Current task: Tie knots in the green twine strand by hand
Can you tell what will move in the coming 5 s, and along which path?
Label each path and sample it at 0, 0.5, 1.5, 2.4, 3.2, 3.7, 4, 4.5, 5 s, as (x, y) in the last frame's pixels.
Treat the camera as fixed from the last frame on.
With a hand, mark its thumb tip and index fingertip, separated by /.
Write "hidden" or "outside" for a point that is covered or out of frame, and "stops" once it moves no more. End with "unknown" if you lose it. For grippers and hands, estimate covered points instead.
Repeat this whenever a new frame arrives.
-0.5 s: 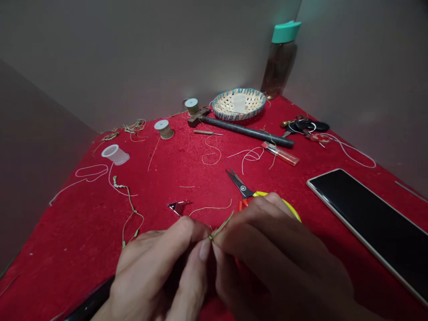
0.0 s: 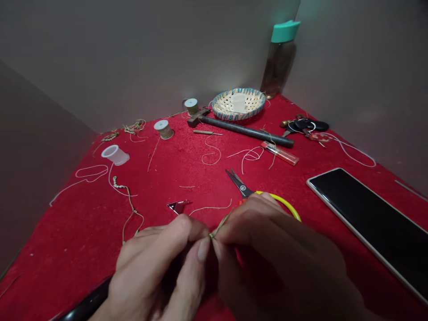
green twine strand: (212, 235) (211, 235) (208, 237) (205, 237) (203, 237) (204, 238) (208, 237) (210, 235) (211, 230)
left hand: (203, 238)/(203, 264) (197, 241)/(182, 288) (219, 224)/(204, 254) (214, 261)/(198, 284) (210, 265)/(184, 303) (205, 262)/(203, 267) (201, 243)/(196, 286) (201, 241)/(208, 273) (192, 241)/(198, 275)
right hand: (229, 240)/(233, 267) (218, 238)/(222, 264) (223, 237)/(220, 247) (224, 228)/(223, 257) (234, 241)/(236, 279) (225, 230)/(221, 260) (226, 239)/(217, 246) (230, 233)/(221, 241) (231, 238)/(222, 241)

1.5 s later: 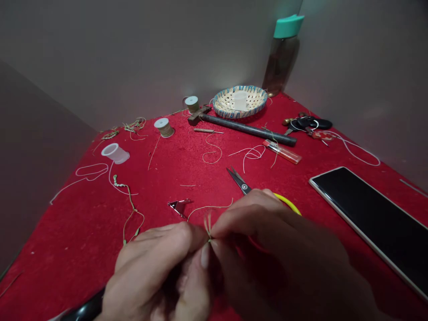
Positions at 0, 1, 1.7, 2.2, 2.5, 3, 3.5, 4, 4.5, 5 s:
green twine strand: (209, 237) (206, 237) (205, 237) (205, 238) (209, 237) (211, 235) (213, 231) (212, 231) (212, 232) (213, 224)
left hand: (221, 225)/(206, 255) (216, 262)/(200, 284) (211, 266)/(185, 305) (206, 262)/(204, 268) (203, 243)/(197, 287) (202, 241)/(209, 274) (193, 242)/(199, 277) (202, 247)/(208, 262) (187, 230)/(193, 242) (193, 218)/(197, 231)
right hand: (225, 238)/(223, 248) (226, 228)/(225, 258) (237, 241)/(239, 281) (227, 231)/(223, 261) (228, 239)/(219, 247) (232, 233)/(223, 241) (233, 238)/(224, 242) (229, 237)/(220, 243) (231, 232)/(221, 238) (232, 224)/(226, 232)

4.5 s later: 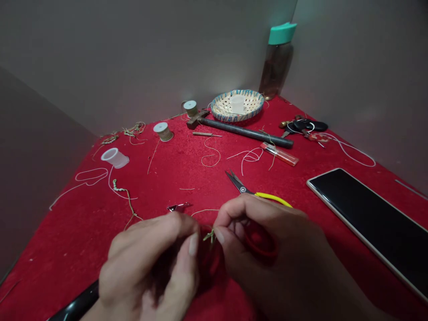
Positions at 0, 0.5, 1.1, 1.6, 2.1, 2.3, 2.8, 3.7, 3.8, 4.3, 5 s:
green twine strand: (211, 235) (212, 227) (216, 235) (216, 233) (216, 217) (213, 225) (181, 236) (204, 228) (203, 226) (194, 229) (204, 237)
left hand: (186, 233)/(192, 245) (192, 222)/(196, 235) (214, 244)/(196, 259) (205, 246)/(218, 247) (191, 224)/(188, 228) (200, 217)/(202, 217) (180, 209)/(189, 226) (202, 223)/(198, 231) (197, 226)/(196, 237) (187, 220)/(186, 237) (191, 227)/(192, 243)
right hand: (230, 235)/(219, 241) (230, 226)/(225, 235) (232, 225)/(221, 230) (231, 231)/(222, 239) (234, 215)/(225, 220) (231, 223)/(222, 227) (215, 229)/(204, 211) (230, 231)/(226, 245) (233, 233)/(226, 245) (245, 227)/(239, 248) (222, 234)/(218, 256)

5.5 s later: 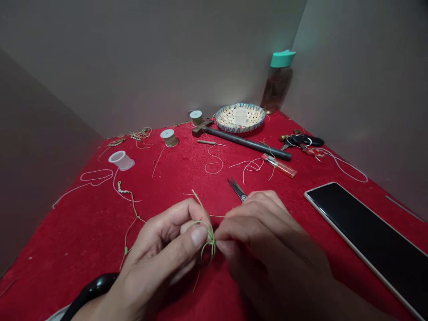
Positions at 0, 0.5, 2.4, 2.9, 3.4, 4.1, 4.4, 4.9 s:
left hand: (203, 225)/(204, 245) (194, 208)/(191, 201) unknown
right hand: (224, 234)/(223, 248) (234, 232)/(229, 245) (235, 235)/(230, 247) (236, 236)/(230, 245) (229, 240)/(227, 249) (233, 248)/(228, 255) (234, 240)/(233, 252) (234, 240)/(230, 250)

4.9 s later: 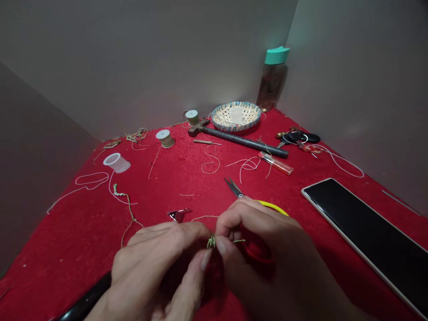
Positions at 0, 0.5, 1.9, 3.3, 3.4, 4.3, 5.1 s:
green twine strand: (211, 242) (212, 239) (214, 236) (167, 210) (163, 205) (176, 252) (159, 279)
left hand: (200, 249)/(211, 254) (192, 244)/(195, 230) (192, 220)/(195, 233) (169, 198)/(170, 203) (167, 195)/(170, 199) (164, 242)/(166, 264) unknown
right hand: (229, 241)/(224, 252) (233, 236)/(228, 249) (229, 231)/(224, 244) (258, 178)/(266, 194) (264, 179)/(276, 200) (195, 245)/(189, 268) (188, 254)/(182, 260)

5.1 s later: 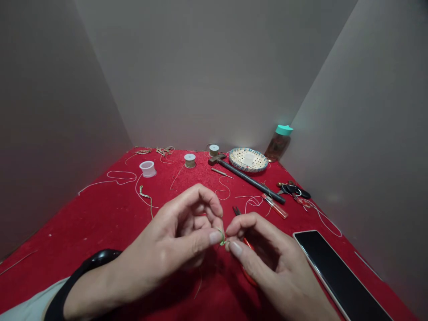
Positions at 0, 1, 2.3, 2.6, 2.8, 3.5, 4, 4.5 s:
green twine strand: (223, 242) (226, 236) (221, 223) (206, 223) (191, 224) (213, 211) (235, 227) (266, 246)
second green twine strand: hidden hidden hidden (298, 194) (285, 195) (246, 196) (223, 197) (223, 197)
left hand: (230, 229)/(220, 222) (227, 228)/(225, 228) (226, 216)/(222, 223) (219, 207)/(213, 217) (213, 202)/(213, 212) (201, 193)/(206, 207) (220, 221)/(216, 241) (224, 220)/(222, 232)
right hand: (229, 240)/(226, 241) (238, 242)/(233, 243) unknown

